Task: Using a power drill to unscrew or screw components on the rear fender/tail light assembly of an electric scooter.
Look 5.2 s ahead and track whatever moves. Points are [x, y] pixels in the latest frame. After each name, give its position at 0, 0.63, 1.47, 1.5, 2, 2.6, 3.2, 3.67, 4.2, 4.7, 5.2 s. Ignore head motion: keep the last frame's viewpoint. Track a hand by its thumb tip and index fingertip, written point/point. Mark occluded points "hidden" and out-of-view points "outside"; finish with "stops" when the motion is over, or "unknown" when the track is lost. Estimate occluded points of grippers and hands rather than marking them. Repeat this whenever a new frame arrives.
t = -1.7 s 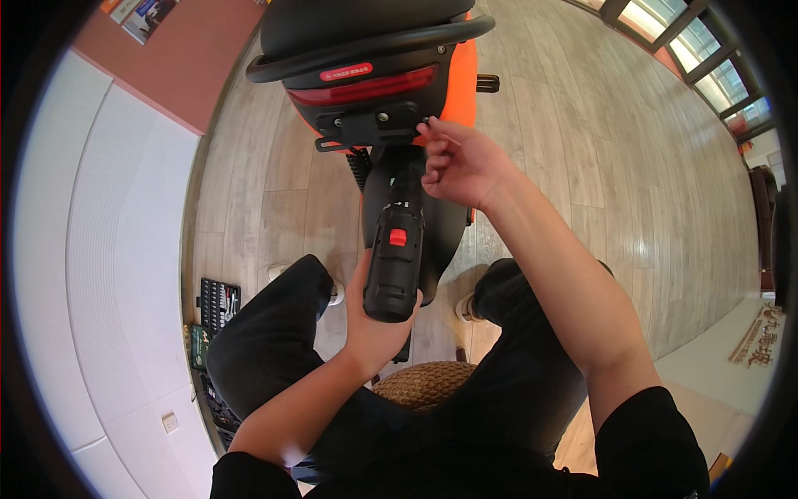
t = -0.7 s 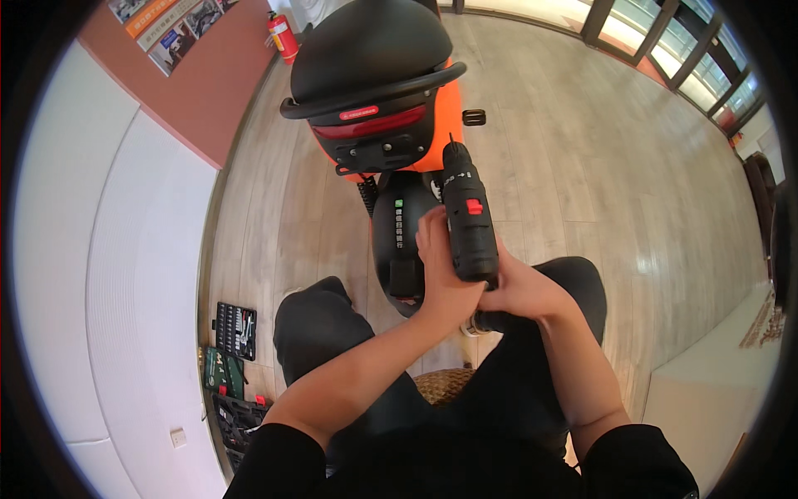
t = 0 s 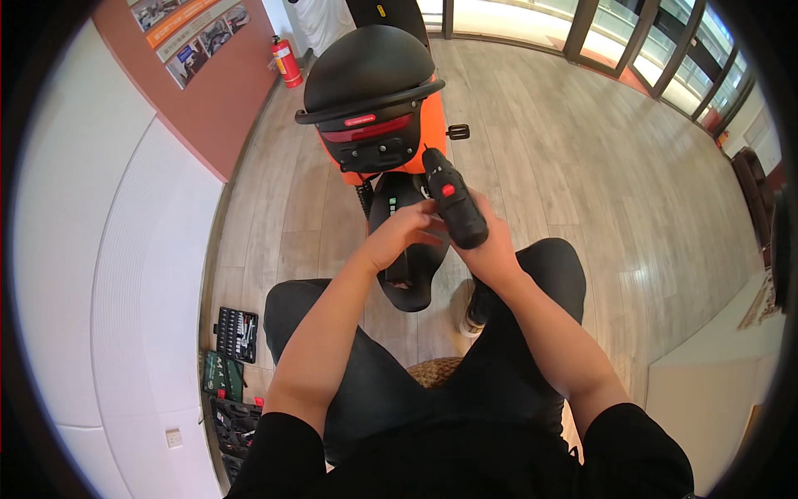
black cordless power drill: [455, 203] [424, 211] stops
left hand: [437, 216]/[451, 199] [416, 180]/[429, 189] [408, 179]/[424, 191] [408, 179]/[424, 191] [411, 177]/[421, 186] [411, 173]/[421, 184] [413, 178]/[423, 185] [414, 176]/[425, 183] [402, 171]/[422, 188] [406, 171]/[422, 188] [410, 172]/[422, 185]
right hand: [451, 235]/[464, 186] [445, 242]/[449, 202] [442, 243]/[441, 198] [442, 243]/[441, 198] [438, 244]/[438, 201] [436, 245]/[436, 203] [443, 244]/[440, 202] [445, 243]/[442, 201] [430, 247]/[434, 214] stops

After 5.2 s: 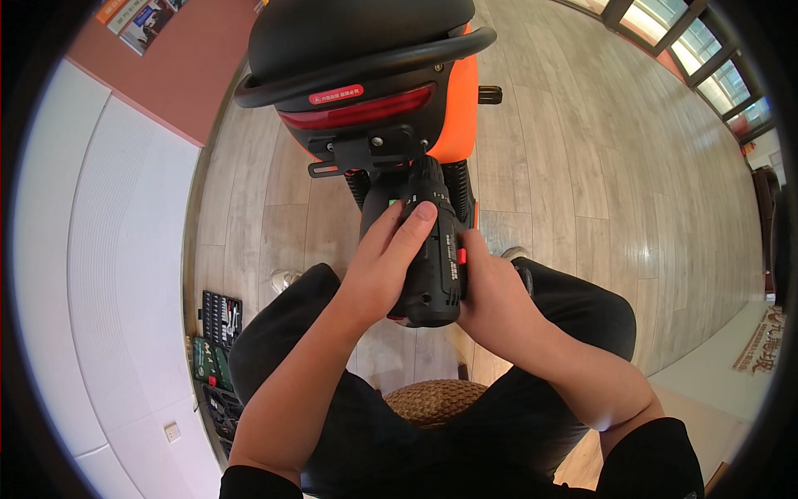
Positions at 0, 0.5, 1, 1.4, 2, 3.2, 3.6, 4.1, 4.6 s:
right hand: [453, 298]/[463, 254] [462, 295]/[463, 238] [465, 295]/[464, 242] [465, 294]/[466, 246] [461, 294]/[465, 245] [463, 297]/[469, 247] [452, 297]/[461, 244] [442, 297]/[457, 257] [446, 296]/[459, 257]

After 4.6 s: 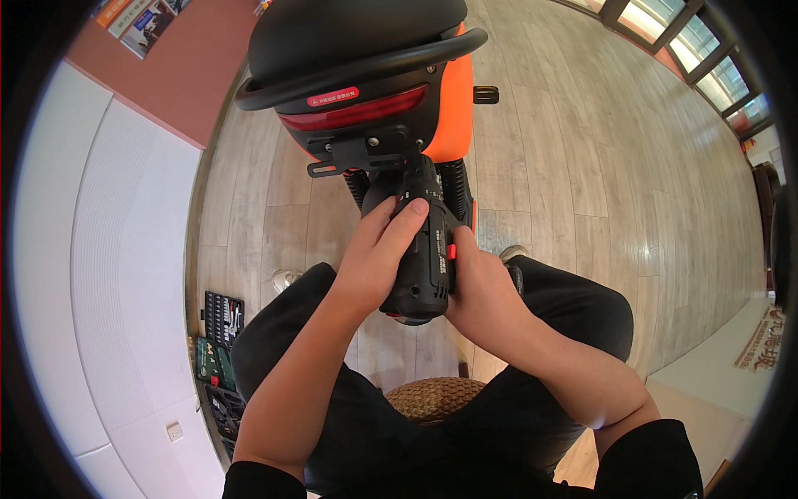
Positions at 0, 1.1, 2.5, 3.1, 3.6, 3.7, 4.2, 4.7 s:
black cordless power drill: [425, 246] [429, 245] [430, 244] [431, 245] [431, 245] [432, 245] [428, 241] [425, 229]
left hand: [418, 198]/[429, 213] [418, 197]/[431, 210] [420, 196]/[433, 212] [420, 198]/[433, 212] [422, 196]/[434, 212] [421, 195]/[434, 211] [421, 195]/[428, 215] [423, 305]/[397, 198]

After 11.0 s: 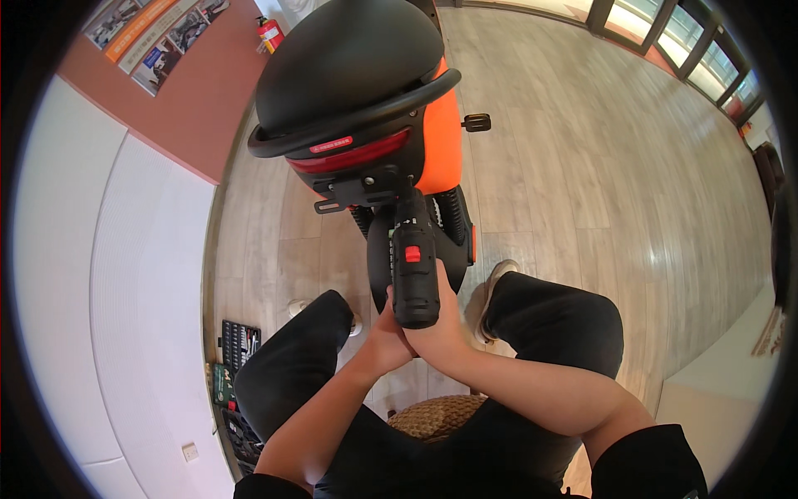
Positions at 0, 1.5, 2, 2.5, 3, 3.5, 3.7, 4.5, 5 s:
right hand: [390, 293]/[410, 270] [403, 294]/[422, 268] [408, 295]/[420, 267] [406, 297]/[417, 268] [404, 296]/[416, 268] [398, 299]/[415, 270] stops

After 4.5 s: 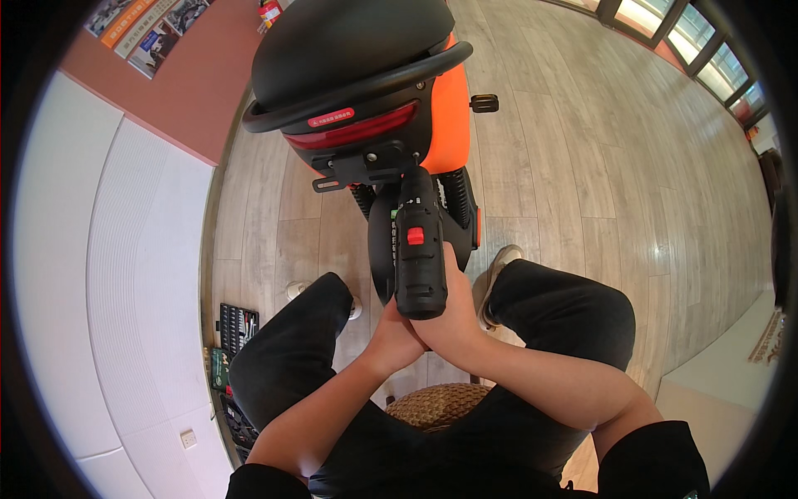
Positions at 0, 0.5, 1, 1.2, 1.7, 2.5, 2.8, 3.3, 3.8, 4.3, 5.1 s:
black cordless power drill: [419, 246] [419, 246] [418, 244] [420, 244] [419, 245] [419, 247] [427, 246] [592, 156] [559, 184] [519, 165] [541, 143]
left hand: [447, 326]/[435, 283] [449, 329]/[434, 281] [447, 327]/[433, 278] [448, 328]/[436, 281] [448, 327]/[437, 282] [448, 332]/[436, 285] [455, 337]/[440, 282] [412, 189]/[408, 163] [363, 183]/[371, 166] [379, 192]/[377, 169] [387, 188]/[378, 170]

